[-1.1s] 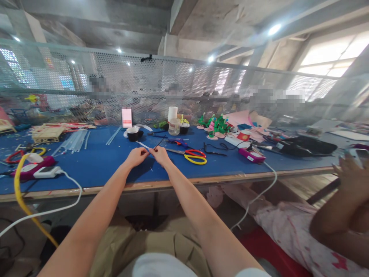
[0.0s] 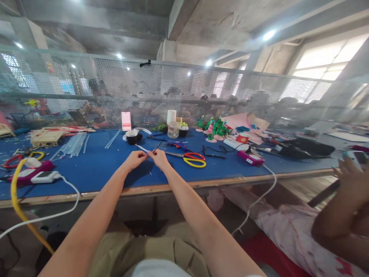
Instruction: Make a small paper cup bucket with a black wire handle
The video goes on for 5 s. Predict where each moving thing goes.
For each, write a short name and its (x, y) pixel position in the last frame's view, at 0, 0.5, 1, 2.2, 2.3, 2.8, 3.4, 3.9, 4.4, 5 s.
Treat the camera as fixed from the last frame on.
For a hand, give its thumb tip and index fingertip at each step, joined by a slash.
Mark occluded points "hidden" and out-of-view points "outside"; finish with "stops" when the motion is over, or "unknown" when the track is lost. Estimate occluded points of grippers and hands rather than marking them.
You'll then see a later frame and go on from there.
thin black wire: (155, 148) (155, 149) (156, 149) (154, 149) (154, 149) (154, 149) (147, 145) (151, 132) (155, 124) (153, 132)
left hand: (148, 156)/(147, 159) (147, 157)/(145, 160) (148, 155)/(146, 159) (148, 158)/(148, 160) (148, 158)/(148, 161) (148, 158)/(148, 161) (149, 149)/(146, 153) (151, 137)/(147, 141) (151, 129)/(146, 133) (150, 137)/(147, 141)
right hand: (148, 151)/(149, 157) (146, 151)/(148, 158) (148, 151)/(149, 157) (147, 151)/(151, 157) (147, 151)/(151, 157) (148, 151)/(152, 157) (148, 144)/(146, 154) (145, 133)/(148, 136) (148, 127)/(150, 131) (147, 133)/(150, 138)

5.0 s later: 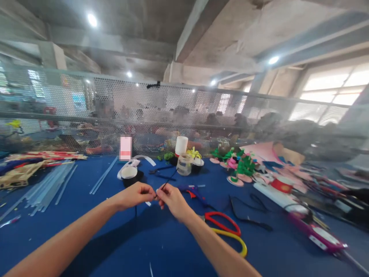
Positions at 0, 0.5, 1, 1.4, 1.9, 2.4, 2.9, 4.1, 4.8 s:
left hand: (158, 198)/(152, 203) (155, 200)/(152, 204) (158, 202)/(153, 206) (158, 202)/(155, 205) (160, 201)/(154, 206) (160, 202)/(154, 206) (162, 201)/(155, 207) (162, 204)/(157, 208) (161, 203)/(155, 208)
right hand: (154, 190)/(157, 195) (155, 194)/(159, 197) (156, 196)/(158, 199) (158, 195)/(159, 200) stops

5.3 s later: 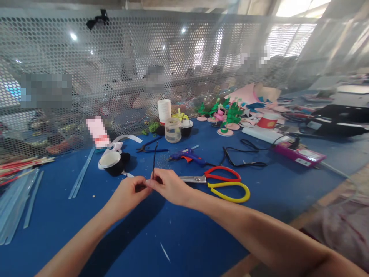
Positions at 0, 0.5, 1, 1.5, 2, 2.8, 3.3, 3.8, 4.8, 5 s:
thin black wire: (153, 165) (143, 165) (136, 166) (127, 165) (116, 170) (111, 174) stops
blue hot glue gun: (188, 155) (188, 155) (188, 155) (188, 155) (182, 152) (159, 181) stops
left hand: (153, 188)/(148, 194) (148, 179)/(146, 184) (146, 175)/(144, 179) (142, 171)/(140, 175) (134, 175)/(131, 180) (127, 177)/(127, 185) (130, 179)/(131, 186) (130, 180)/(132, 186) (128, 179)/(127, 187) (128, 178)/(127, 186)
right hand: (145, 181)/(153, 186) (145, 176)/(149, 183) (145, 175)/(150, 181) (165, 156)/(165, 157) (185, 158)/(185, 151) (156, 190)/(160, 190) (157, 190)/(164, 191) (157, 189)/(163, 189) (158, 189)/(166, 192) (158, 191)/(165, 194)

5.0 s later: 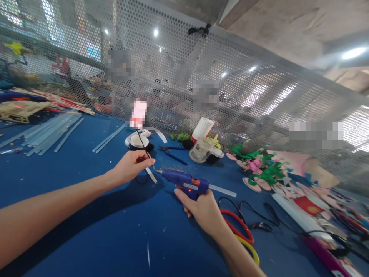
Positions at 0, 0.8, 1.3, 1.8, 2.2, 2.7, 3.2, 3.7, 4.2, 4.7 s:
thin black wire: (145, 149) (144, 149) (145, 150) (144, 149) (144, 149) (141, 146) (144, 149) (156, 158) (166, 158) (179, 163)
blue hot glue gun: (187, 182) (192, 178) (189, 179) (189, 180) (187, 181) (181, 188) (205, 170) (220, 185) stops
left hand: (155, 160)/(149, 166) (155, 160)/(148, 166) (156, 160)/(150, 167) (156, 158)/(150, 165) (155, 157)/(149, 165) (151, 153)/(147, 160) (154, 155)/(148, 163) (166, 174)/(156, 179) (169, 189)/(170, 192) (166, 179)/(163, 185)
right hand: (175, 188)/(178, 195) (178, 184)/(177, 192) (175, 186)/(177, 193) (175, 186)/(177, 193) (176, 188)/(177, 195) (171, 196)/(175, 200) (201, 172)/(204, 182) (180, 169)/(178, 175) (158, 174)/(164, 173) (163, 174)/(169, 174)

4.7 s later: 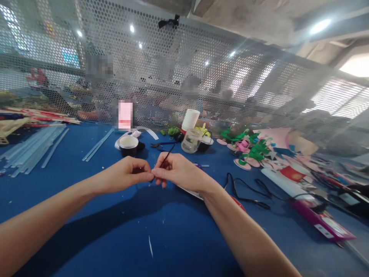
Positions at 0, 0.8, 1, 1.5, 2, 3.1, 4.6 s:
thin black wire: (164, 159) (168, 151) (171, 151) stops
left hand: (154, 177)/(153, 182) (151, 162)/(142, 157) (147, 157)/(140, 153) (152, 164)/(143, 160) (147, 159)/(142, 156) (146, 163)/(145, 162) (151, 163)/(143, 158)
right hand: (150, 172)/(157, 171) (159, 149)/(164, 152) (157, 150)/(164, 154) (161, 147)/(166, 152) (155, 154)/(162, 157) (158, 151)/(164, 155) (162, 148)/(168, 152)

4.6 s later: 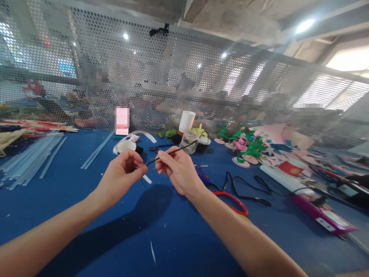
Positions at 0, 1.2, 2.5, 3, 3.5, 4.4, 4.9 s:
thin black wire: (169, 153) (167, 156) (162, 158) (152, 163) (151, 163) (150, 163) (149, 167)
left hand: (149, 167)/(141, 163) (149, 167)/(141, 163) (145, 166)/(143, 165) (148, 166)/(150, 163) (148, 167)/(146, 166) (148, 167)/(145, 169) (148, 170)/(149, 166)
right hand: (159, 152)/(165, 155) (158, 152)/(164, 157) (156, 152)/(162, 160) (152, 156)/(157, 164) (153, 156)/(155, 163) (152, 156)/(155, 162) (148, 161)/(151, 165)

